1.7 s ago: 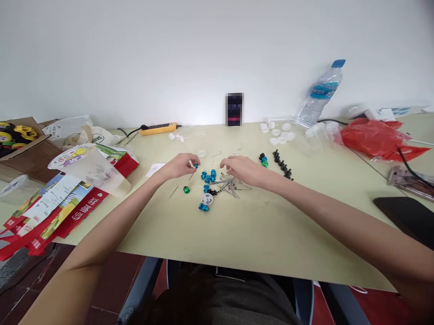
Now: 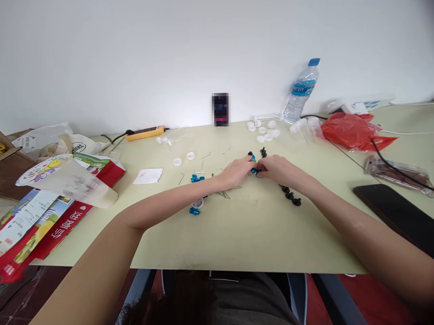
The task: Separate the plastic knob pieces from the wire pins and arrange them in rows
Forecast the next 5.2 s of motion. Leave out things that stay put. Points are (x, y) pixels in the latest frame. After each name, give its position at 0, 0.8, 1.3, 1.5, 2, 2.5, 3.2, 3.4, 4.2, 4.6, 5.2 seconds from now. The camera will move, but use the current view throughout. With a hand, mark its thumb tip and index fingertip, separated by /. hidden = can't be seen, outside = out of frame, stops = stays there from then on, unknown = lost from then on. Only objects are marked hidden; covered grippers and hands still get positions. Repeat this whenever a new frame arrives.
blue plastic knob: (193, 178) (193, 178) (193, 178) (193, 178) (191, 177) (188, 169) (253, 173) (258, 180) (257, 173) stops
blue plastic knob: (202, 180) (202, 180) (202, 180) (202, 180) (200, 174) (265, 178) hidden hidden (257, 173) stops
left hand: (250, 171)/(258, 172) (251, 167)/(252, 159) (180, 176)/(183, 178) (175, 196)/(177, 189) (192, 184)/(198, 176) (188, 171)/(194, 168) (257, 179)/(261, 174) (260, 184)/(263, 177) (204, 164)/(205, 161) (186, 178)/(189, 175) (177, 196)/(177, 196)
right hand: (260, 173)/(262, 175) (260, 168)/(258, 164) (235, 175)/(235, 178) (212, 175)/(211, 180) (203, 176)/(201, 178) (264, 175)/(264, 182) (267, 170)/(267, 170) (270, 176)/(268, 178) (257, 176)/(257, 173) (256, 176)/(257, 175) (199, 180)/(198, 182)

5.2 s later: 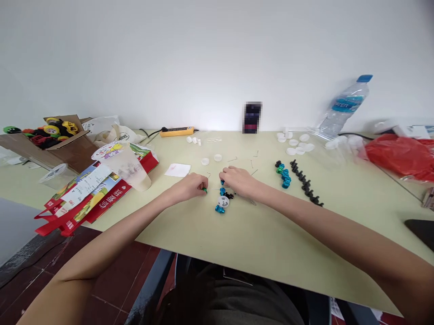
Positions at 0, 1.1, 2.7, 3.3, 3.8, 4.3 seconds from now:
green plastic knob: (205, 190) (291, 190) stops
blue plastic knob: (222, 181) (294, 196) (298, 195) stops
black plastic knob: (229, 196) (229, 196) (229, 196) (229, 196) (252, 193) (307, 202)
blue plastic knob: (222, 191) (222, 191) (222, 191) (222, 191) (227, 196) (264, 190)
left hand: (205, 193)/(204, 193) (283, 201)/(272, 189) (281, 177)/(279, 178) (230, 175)/(231, 177) (225, 196)/(233, 199) (268, 190)/(267, 192)
right hand: (226, 182)/(224, 184) (295, 198)/(300, 201) unknown

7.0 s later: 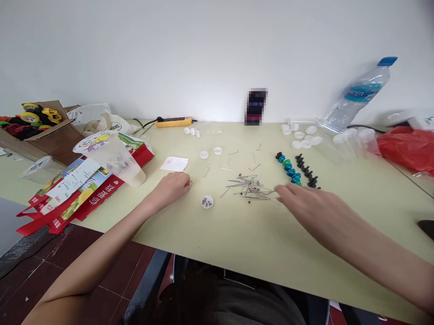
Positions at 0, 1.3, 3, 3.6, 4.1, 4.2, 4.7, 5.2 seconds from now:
bent wire pin: (191, 184) (278, 226) stops
bent wire pin: hidden (274, 215) (279, 226) stops
bent wire pin: hidden (227, 169) (227, 169) (227, 161) (248, 162) (268, 186) (272, 203) (271, 215)
left hand: (189, 184)/(185, 189) (260, 224)/(257, 230) (273, 226)/(264, 223) (225, 161)/(229, 162) (248, 169)/(246, 170) (270, 189)/(267, 189) (261, 181)/(261, 176) (207, 170)/(205, 172)

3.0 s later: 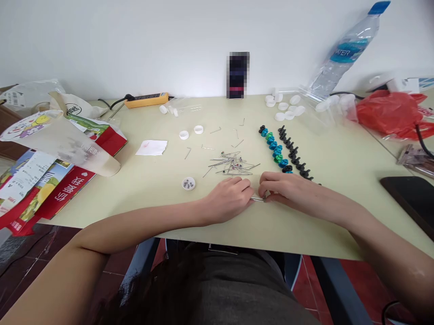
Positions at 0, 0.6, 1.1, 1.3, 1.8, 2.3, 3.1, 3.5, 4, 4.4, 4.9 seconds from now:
bent wire pin: (207, 148) (207, 139) (226, 137) (247, 160) (253, 177) (252, 189) (259, 197) (259, 197) (260, 198) hidden hidden
bent wire pin: (188, 153) (188, 153) (188, 153) (188, 153) (188, 153) (189, 150) (262, 186) (261, 190) (260, 196) (264, 200) (263, 200)
left hand: (254, 199)/(246, 197) (204, 139)/(209, 140) (226, 144)/(225, 146) (248, 163)/(245, 163) (239, 155)/(240, 150) (186, 151)/(185, 154) (262, 187)/(259, 190) (255, 185)/(250, 188) (259, 197)/(256, 196) (261, 198)/(262, 200) (263, 201)/(265, 200)
right hand: (270, 196)/(269, 204) (262, 189)/(263, 197) (267, 177)/(259, 177) (262, 181)/(256, 170) (262, 183)/(262, 192) (266, 187)/(267, 197) (289, 188)/(281, 199) unknown

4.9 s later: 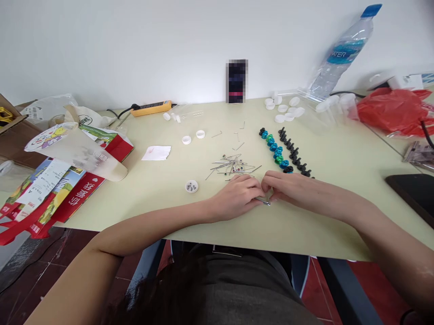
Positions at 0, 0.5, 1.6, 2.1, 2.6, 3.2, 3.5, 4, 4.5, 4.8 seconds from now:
bent wire pin: (239, 146) (239, 146) (239, 146) (258, 143) (259, 172) (256, 193) (258, 197) (260, 201) stops
bent wire pin: hidden hidden (210, 173) (210, 173) (210, 173) (210, 173) (210, 173) (218, 167) (260, 193) (263, 197)
left hand: (264, 202)/(267, 201) (264, 194)/(262, 197) (229, 146)/(232, 148) (254, 150)/(254, 150) (267, 182)/(263, 180) (218, 162)/(220, 159) (211, 158)/(210, 161) (214, 167)/(213, 174) (253, 195)/(250, 198) (263, 205)/(258, 201)
right hand: (277, 195)/(276, 201) (275, 192)/(276, 200) (276, 188)/(276, 198) (275, 171)/(270, 175) (266, 178)/(267, 184) (272, 187)/(270, 194) (273, 192)/(267, 200) (267, 180)/(256, 182) (269, 174)/(263, 181) (268, 175)/(262, 181)

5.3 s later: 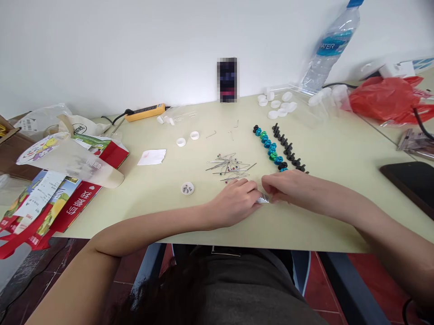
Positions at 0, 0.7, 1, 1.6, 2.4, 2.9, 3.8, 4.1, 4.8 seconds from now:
bent wire pin: hidden hidden (217, 158) (206, 160) (246, 176) (247, 190) (256, 197) (256, 199) (252, 201)
left hand: (263, 205)/(259, 201) (234, 167)/(235, 170) (210, 158)/(210, 165) (196, 155)/(198, 162) (240, 178)/(241, 182) (189, 160)/(191, 168) (258, 212)/(253, 197) (261, 216)/(259, 205) (211, 133)/(215, 136)
right hand: (278, 194)/(284, 198) (273, 191)/(278, 197) (269, 193)/(271, 197) (267, 193)/(269, 195) (257, 171)/(253, 177) (256, 176)/(257, 187) (272, 195)/(276, 193) (269, 195)/(275, 195) (248, 126)/(246, 132)

